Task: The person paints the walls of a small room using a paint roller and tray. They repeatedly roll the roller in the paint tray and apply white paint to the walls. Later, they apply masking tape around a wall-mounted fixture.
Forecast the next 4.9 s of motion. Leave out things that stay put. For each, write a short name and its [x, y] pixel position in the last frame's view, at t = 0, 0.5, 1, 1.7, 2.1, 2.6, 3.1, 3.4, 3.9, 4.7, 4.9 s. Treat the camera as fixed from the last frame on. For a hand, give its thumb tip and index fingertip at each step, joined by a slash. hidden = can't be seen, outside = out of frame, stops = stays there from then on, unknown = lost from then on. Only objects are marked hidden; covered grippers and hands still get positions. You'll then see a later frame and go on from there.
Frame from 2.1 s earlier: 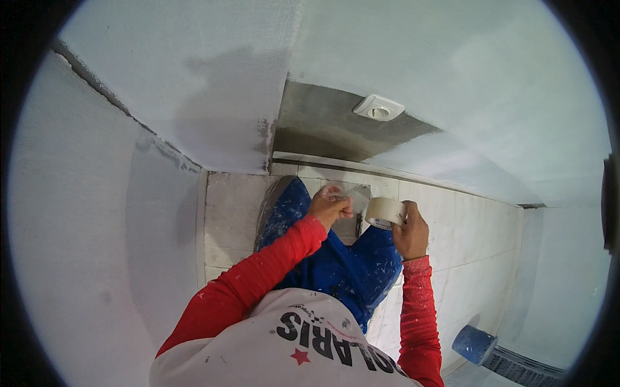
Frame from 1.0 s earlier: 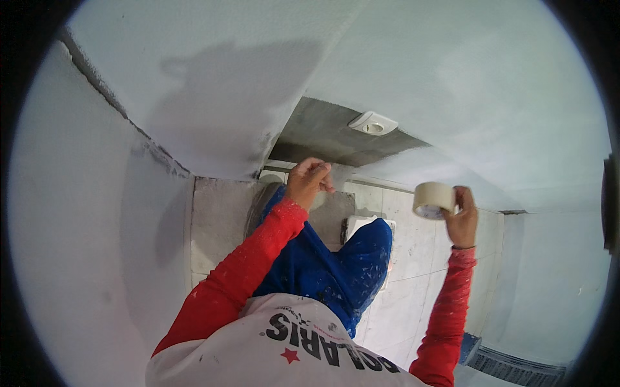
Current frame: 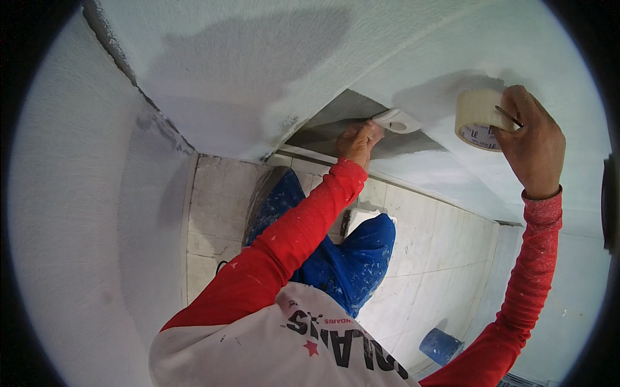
roll of clear tape: [483, 120] [479, 111] [478, 114] [479, 104] [482, 106] [480, 106] [475, 102] stops
left hand: [370, 124]/[367, 124] [368, 126]/[367, 125] [365, 128]/[364, 128] [369, 124]/[370, 125] [370, 122]/[372, 125] [372, 122]/[375, 126] [373, 123]/[375, 128] [371, 124]/[371, 125] [366, 134]/[370, 123] [385, 143]/[376, 122] [391, 143]/[378, 121]
right hand: [500, 121]/[508, 98] [495, 111]/[502, 82] [500, 115]/[501, 85] [502, 105]/[501, 67] [505, 110]/[504, 71] [502, 106]/[503, 74] [491, 96]/[498, 69] [491, 93]/[497, 65] [496, 98]/[497, 60] stops

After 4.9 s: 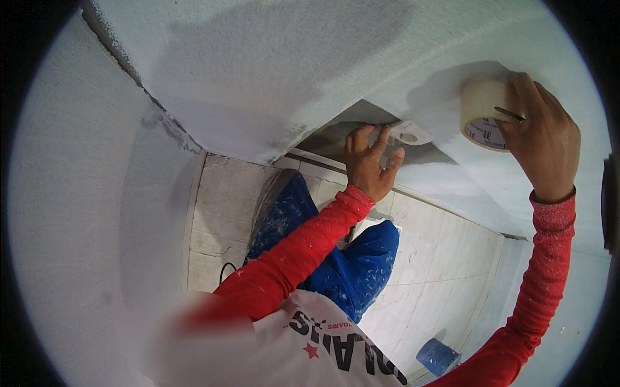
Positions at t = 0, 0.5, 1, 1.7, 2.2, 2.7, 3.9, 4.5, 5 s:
roll of clear tape: [488, 115] [490, 115] [488, 117] [495, 125] [495, 136] [487, 153] [459, 162] [450, 162] [446, 163]
left hand: [399, 153]/[387, 128] [416, 156]/[398, 125] [408, 145]/[395, 124] [373, 149]/[371, 131] [401, 153]/[396, 123] [404, 152]/[401, 121] [414, 152]/[405, 121] [408, 156]/[407, 122] [416, 158]/[410, 125]
right hand: [512, 114]/[515, 77] [509, 114]/[516, 84] [511, 112]/[515, 77] [514, 127]/[521, 91] [513, 139]/[525, 114] [501, 154]/[514, 139] [473, 166]/[485, 160] [465, 166]/[476, 159] [461, 167]/[473, 160]

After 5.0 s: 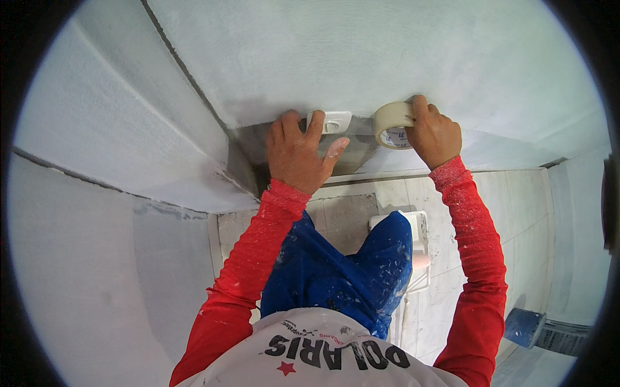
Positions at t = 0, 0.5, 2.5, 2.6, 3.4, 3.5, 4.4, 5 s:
roll of clear tape: [394, 126] [391, 127] [412, 136] [412, 136] [381, 157] [376, 160] [336, 165] [327, 165]
left hand: [342, 142]/[317, 117] [363, 140]/[339, 114] [341, 147]/[338, 114] [342, 148]/[338, 115] [346, 148]/[340, 113] [343, 147]/[340, 113] [342, 147]/[348, 116] [355, 140]/[348, 114]
right hand: [414, 120]/[419, 105] [411, 122]/[416, 108] [421, 139]/[403, 126] [421, 138]/[404, 126] [385, 159]/[373, 139] [381, 160]/[369, 142] [341, 167]/[335, 146] [331, 169]/[330, 146]

